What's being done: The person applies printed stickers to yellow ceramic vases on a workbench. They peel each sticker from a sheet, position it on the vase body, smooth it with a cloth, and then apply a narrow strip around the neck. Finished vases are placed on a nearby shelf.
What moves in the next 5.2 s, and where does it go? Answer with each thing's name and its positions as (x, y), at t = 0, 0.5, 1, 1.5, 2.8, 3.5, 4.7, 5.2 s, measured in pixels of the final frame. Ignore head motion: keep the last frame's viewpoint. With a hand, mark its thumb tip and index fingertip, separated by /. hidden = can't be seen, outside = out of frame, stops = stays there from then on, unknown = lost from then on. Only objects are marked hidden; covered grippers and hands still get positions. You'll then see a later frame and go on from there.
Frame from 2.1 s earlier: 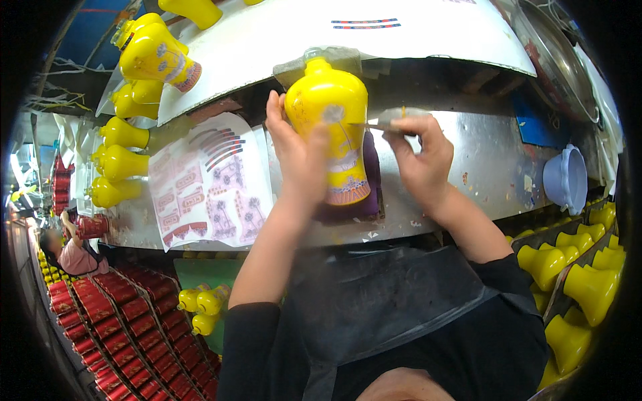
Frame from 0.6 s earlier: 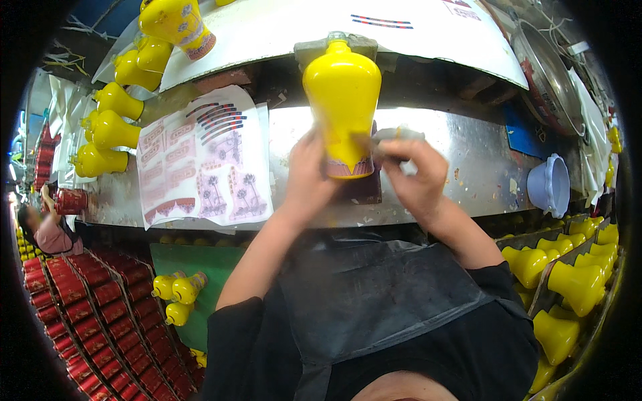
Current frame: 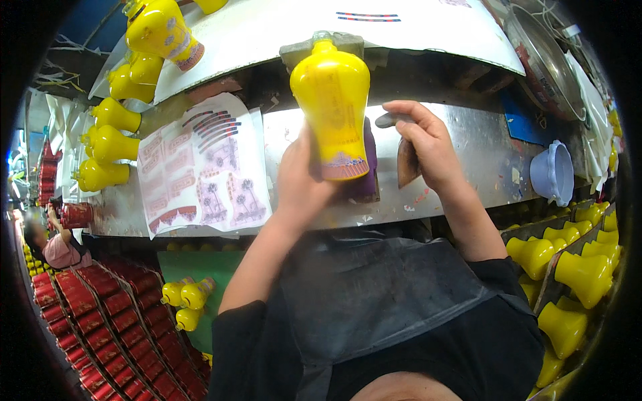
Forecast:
yellow vase with printed decals: (333, 105) (333, 105) (333, 120) (343, 123) (336, 114) (335, 115) (334, 114) (335, 109)
brown flat scraper: (407, 162) (384, 152) (401, 169) (396, 175) (396, 110) (386, 101) (389, 98) (411, 87)
left hand: (349, 171)/(312, 119) (295, 89)/(289, 73) (305, 126)/(289, 79) (342, 148)/(305, 78) (325, 126)/(304, 76) (323, 115)/(306, 72) (312, 103)/(303, 70) (307, 103)/(304, 70)
right hand: (400, 124)/(385, 108) (362, 102)/(363, 76) (369, 143)/(367, 87) (364, 128)/(368, 77) (348, 56)/(347, 61) (329, 52)/(338, 59) (327, 50)/(332, 57) (395, 37)/(392, 35)

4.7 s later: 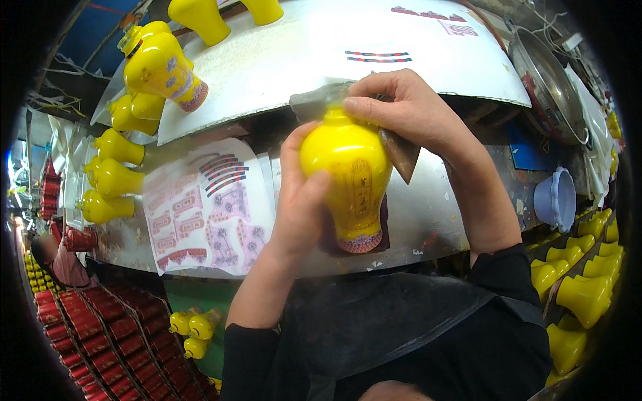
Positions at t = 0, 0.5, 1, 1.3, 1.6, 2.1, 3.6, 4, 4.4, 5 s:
yellow vase with printed decals: (348, 175) (351, 175) (346, 163) (346, 162) (346, 163) (347, 164) (347, 164) (347, 164) (347, 164) (349, 170)
brown flat scraper: (403, 156) (422, 137) (420, 112) (417, 126) (405, 107) (440, 129) (396, 151) (397, 157) (397, 162) (402, 172)
narrow red and blue decal strip: (379, 60) (379, 60) (379, 60) (378, 66) (367, 63) (388, 78) (347, 108) (345, 107) (350, 110) (354, 119)
left hand: (328, 169)/(314, 123) (324, 173)/(316, 125) (315, 145)/(309, 118) (346, 168)/(301, 121) (305, 151)/(293, 126) (291, 121)/(312, 97) (322, 106)/(317, 115) (323, 103)/(318, 111) (327, 106)/(323, 113) (332, 111)/(331, 119)
right hand: (341, 106)/(344, 108) (408, 84)/(404, 78) (416, 68)/(410, 63) (401, 81)/(399, 71) (387, 69)/(389, 62) (398, 75)/(396, 65) (376, 111)/(376, 102) (371, 106)/(371, 100) (374, 111)/(374, 107) (383, 125)/(381, 116)

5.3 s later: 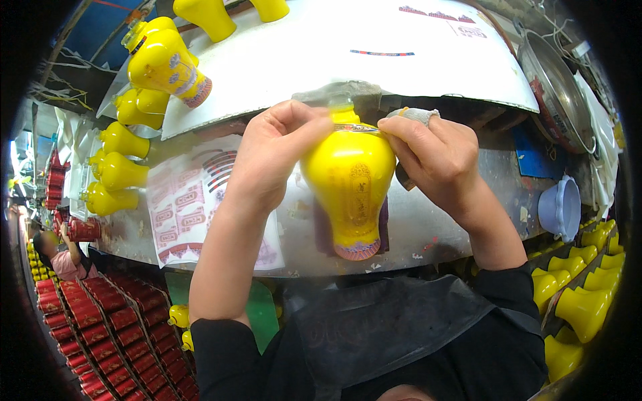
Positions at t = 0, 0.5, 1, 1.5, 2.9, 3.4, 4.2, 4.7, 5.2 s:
yellow vase with printed decals: (350, 178) (353, 185) (353, 185) (353, 189) (354, 200) stops
brown flat scraper: (405, 176) (412, 175) (419, 173) (425, 172) (427, 207) (429, 214) (427, 215) (427, 221) (433, 225)
narrow red and blue decal strip: (356, 128) (358, 137) (360, 140) (358, 144) (349, 169) (348, 176) (348, 173) (352, 175) (361, 171)
left hand: (330, 122)/(324, 125) (328, 137)/(324, 136) (329, 142)/(324, 140) (330, 147)/(324, 146) (329, 167)/(327, 159) (323, 163)/(325, 158) (314, 172)/(323, 159) (323, 178)/(347, 146) (354, 156)/(348, 121)
right hand: (393, 133)/(389, 124) (391, 134)/(388, 121) (391, 134)/(386, 121) (399, 120)/(393, 103) (363, 169)/(360, 145) (367, 178)/(362, 149) (365, 177)/(360, 145) (365, 177)/(357, 138) (382, 172)/(368, 157)

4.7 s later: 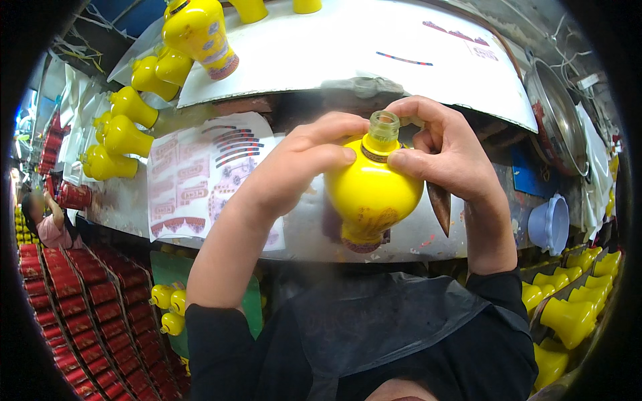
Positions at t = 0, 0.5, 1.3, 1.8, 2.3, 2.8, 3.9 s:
brown flat scraper: (439, 204) (442, 210) (440, 221) (438, 228) (442, 218) (433, 225) (436, 229)
narrow red and blue decal strip: (374, 156) (384, 153) (398, 165) (394, 166) (396, 158) (389, 160) (375, 175)
left hand: (349, 155)/(369, 132) (383, 136)/(379, 108) (377, 168)/(379, 124) (374, 164)/(379, 122) (371, 161)/(373, 121) (368, 164)/(370, 123) (364, 164)/(358, 145)
right hand: (391, 156)/(381, 125) (404, 156)/(389, 143) (417, 167)/(418, 152) (413, 174)/(411, 155) (420, 160)/(418, 137) (402, 161)/(400, 157) (399, 166)/(393, 151)

